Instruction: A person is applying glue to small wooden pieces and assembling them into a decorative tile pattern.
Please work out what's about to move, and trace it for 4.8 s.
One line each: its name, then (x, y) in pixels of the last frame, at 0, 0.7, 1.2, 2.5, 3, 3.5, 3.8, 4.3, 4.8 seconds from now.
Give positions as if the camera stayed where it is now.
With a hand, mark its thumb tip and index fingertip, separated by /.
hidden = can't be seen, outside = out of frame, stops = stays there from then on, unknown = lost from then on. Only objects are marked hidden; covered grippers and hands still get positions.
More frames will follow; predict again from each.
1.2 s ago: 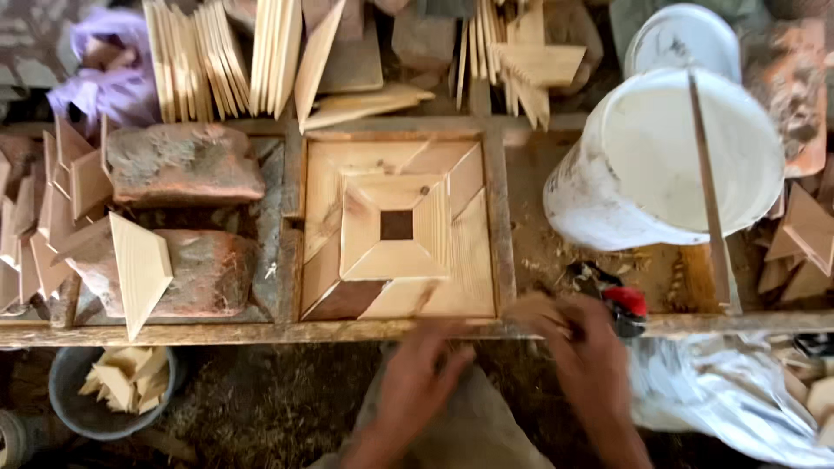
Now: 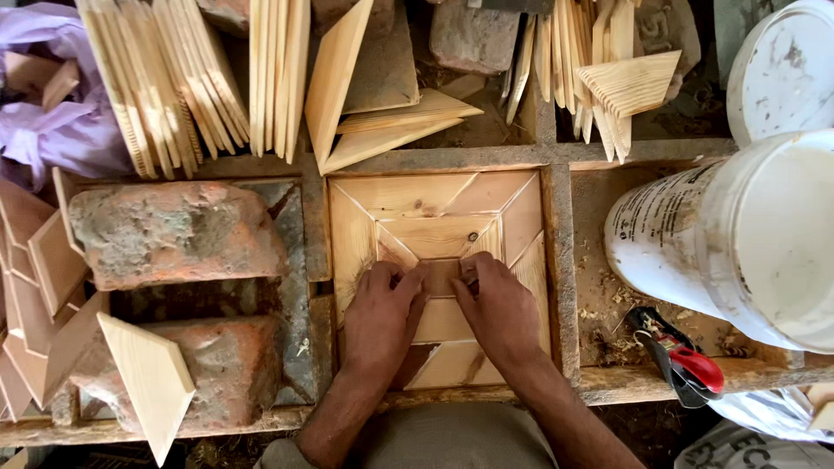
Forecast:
small brown wooden square: (440, 278) (441, 276) (448, 337) (602, 408) (595, 408) (608, 416) (614, 427) (626, 439) (627, 434)
red and black hand plane: (675, 356) (675, 356) (675, 356) (639, 418) (635, 442) outside (664, 417) (706, 461) outside
left hand: (420, 294)/(422, 268) (408, 293)/(412, 266) (454, 344)/(445, 319) (603, 406)/(612, 417) (603, 411)/(621, 423) (608, 419)/(624, 421) (605, 414)/(613, 414) (607, 452)/(617, 431) (623, 425)/(635, 429)
right hand: (455, 283)/(467, 266) (457, 284)/(461, 259) (467, 344)/(455, 322) (634, 457)/(654, 445) outside outside (675, 459)/(688, 441) outside outside

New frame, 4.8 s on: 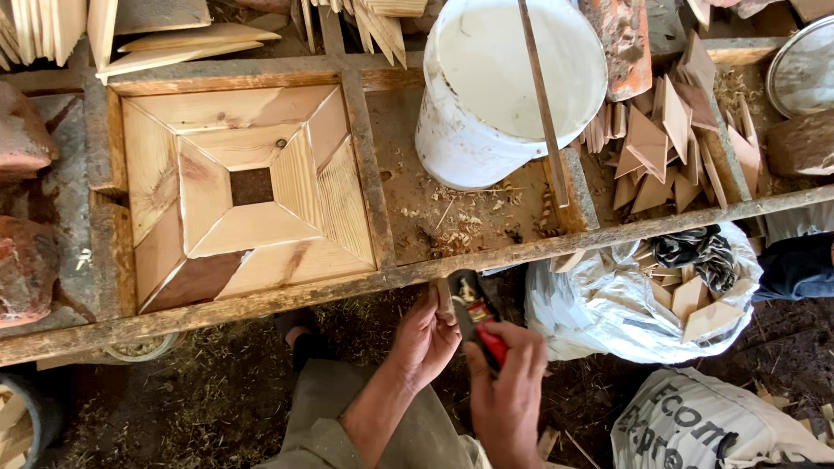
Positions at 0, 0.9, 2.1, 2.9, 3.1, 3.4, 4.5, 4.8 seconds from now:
small brown wooden square: (443, 300) (440, 303) (445, 320) (361, 260) (268, 191) (250, 180) stops
red and black hand plane: (480, 322) (462, 348) (475, 231) (481, 228) stops
left hand: (437, 291)/(450, 293) (444, 305)/(451, 312) (433, 314)/(443, 313) (325, 350)/(330, 349) (253, 321)/(263, 316) (205, 277)/(216, 272) (219, 179)/(218, 155) (218, 183)/(220, 162)
right hand: (470, 347)/(494, 327) (454, 361)/(476, 338) (480, 259)/(486, 235) (366, 248)/(378, 243) (270, 177)/(278, 169) (249, 165)/(258, 159) (260, 179)/(263, 162) (262, 165)/(257, 158)

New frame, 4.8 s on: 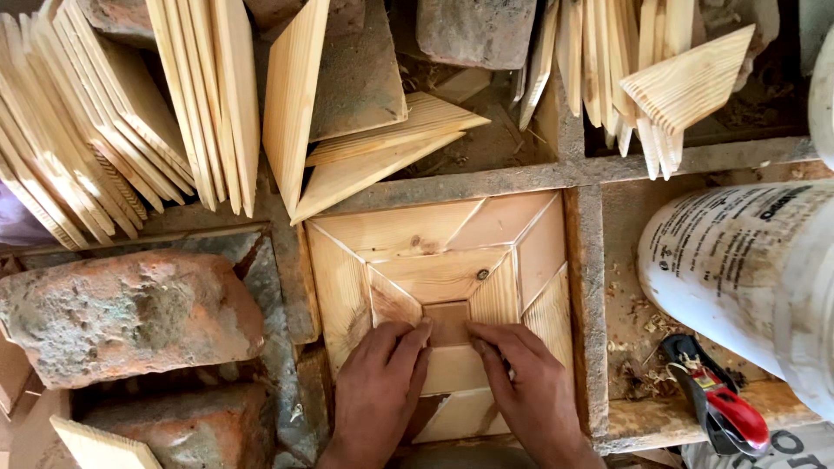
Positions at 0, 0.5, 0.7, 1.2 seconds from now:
left hand: (426, 352)/(427, 324) (426, 358)/(426, 322) (418, 367)/(420, 334) outside
right hand: (483, 346)/(471, 327) (498, 332)/(485, 302) (493, 336)/(476, 302) (480, 335)/(474, 309)

